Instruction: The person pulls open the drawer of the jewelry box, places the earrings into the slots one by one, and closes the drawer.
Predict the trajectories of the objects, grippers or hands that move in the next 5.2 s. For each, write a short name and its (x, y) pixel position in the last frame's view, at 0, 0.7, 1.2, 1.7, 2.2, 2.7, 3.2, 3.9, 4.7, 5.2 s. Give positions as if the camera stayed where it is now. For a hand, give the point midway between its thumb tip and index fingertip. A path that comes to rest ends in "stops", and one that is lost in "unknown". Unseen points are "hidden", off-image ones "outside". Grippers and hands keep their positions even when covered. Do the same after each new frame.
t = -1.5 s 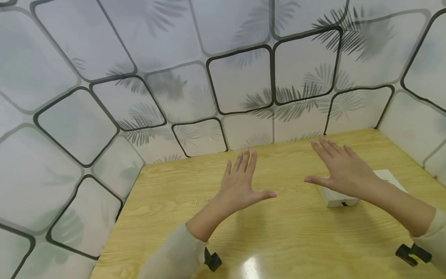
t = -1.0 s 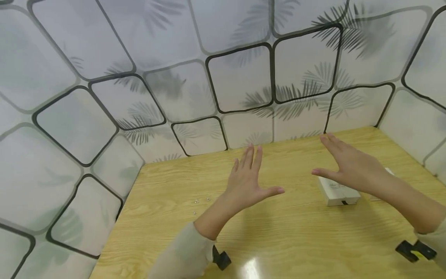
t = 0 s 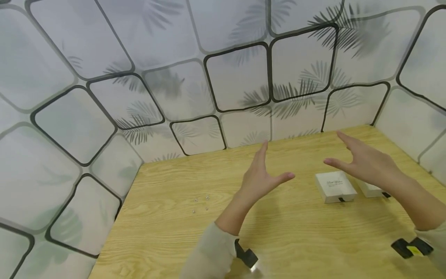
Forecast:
white jewelry box with drawer: (336, 187) (336, 187) (336, 187) (336, 187) (336, 187) (336, 187) (335, 185) (334, 185) (331, 185) (324, 183)
left hand: (279, 156) (281, 158) (287, 163) (291, 166) (297, 172) (307, 176) (315, 181) (321, 185) (320, 185) (314, 184)
right hand: (331, 146) (340, 153) (345, 159) (346, 164) (345, 169) (343, 171) (341, 175) (341, 178) (339, 179) (333, 179)

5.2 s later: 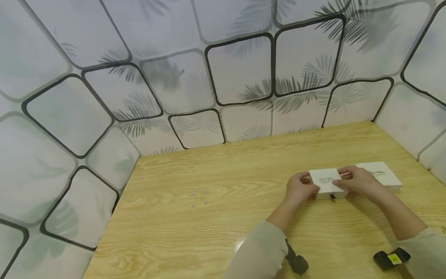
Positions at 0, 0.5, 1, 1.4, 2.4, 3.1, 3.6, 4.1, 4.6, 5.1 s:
white jewelry box with drawer: (328, 184) (325, 183) (322, 183) (318, 183) (310, 183) (299, 180) (292, 180) (286, 181) (278, 182) (275, 182)
left hand: (314, 181) (311, 181) (309, 181) (306, 181) (296, 179) (287, 177) (280, 177) (274, 178) (267, 178) (262, 178)
right hand: (334, 177) (331, 175) (329, 176) (325, 176) (316, 176) (305, 174) (299, 174) (293, 174) (286, 174) (282, 175)

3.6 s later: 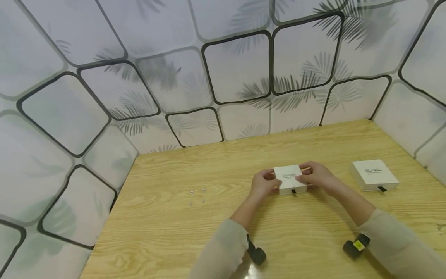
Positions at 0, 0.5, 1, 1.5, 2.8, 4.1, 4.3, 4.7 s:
white jewelry box with drawer: (290, 179) (284, 180) (276, 181) (273, 181) (266, 181) stops
left hand: (278, 176) (271, 177) (264, 177) (260, 177) (254, 178) (256, 188) (257, 194) (258, 197)
right hand: (296, 173) (291, 173) (284, 174) (279, 174) (271, 171) stops

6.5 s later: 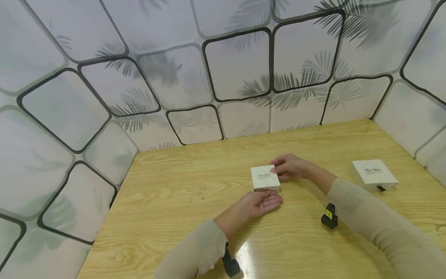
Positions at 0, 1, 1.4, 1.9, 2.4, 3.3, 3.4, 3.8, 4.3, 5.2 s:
left hand: (273, 191) (273, 192) (273, 193) (274, 196) (275, 199) (276, 208) (277, 209) (277, 213) stops

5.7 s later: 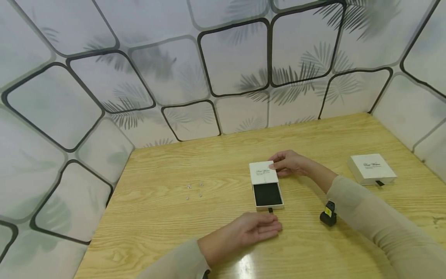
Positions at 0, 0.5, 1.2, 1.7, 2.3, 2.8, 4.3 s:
left hand: (275, 217) (259, 217) (235, 199) (222, 193) (203, 189) (197, 191) (204, 194)

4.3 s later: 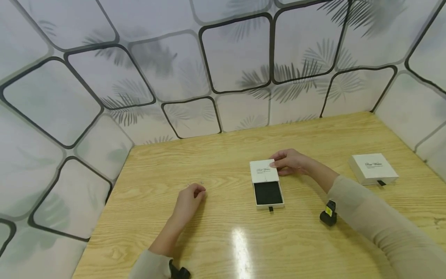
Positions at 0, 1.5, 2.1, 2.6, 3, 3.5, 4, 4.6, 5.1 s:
small stud earring: (203, 193) (217, 191) (223, 188) (232, 187) (238, 186) (247, 185) (263, 182) (275, 183) (276, 186)
left hand: (205, 192) (217, 191) (223, 189) (231, 187) (237, 187) (247, 185) (262, 183) (275, 183) (276, 186)

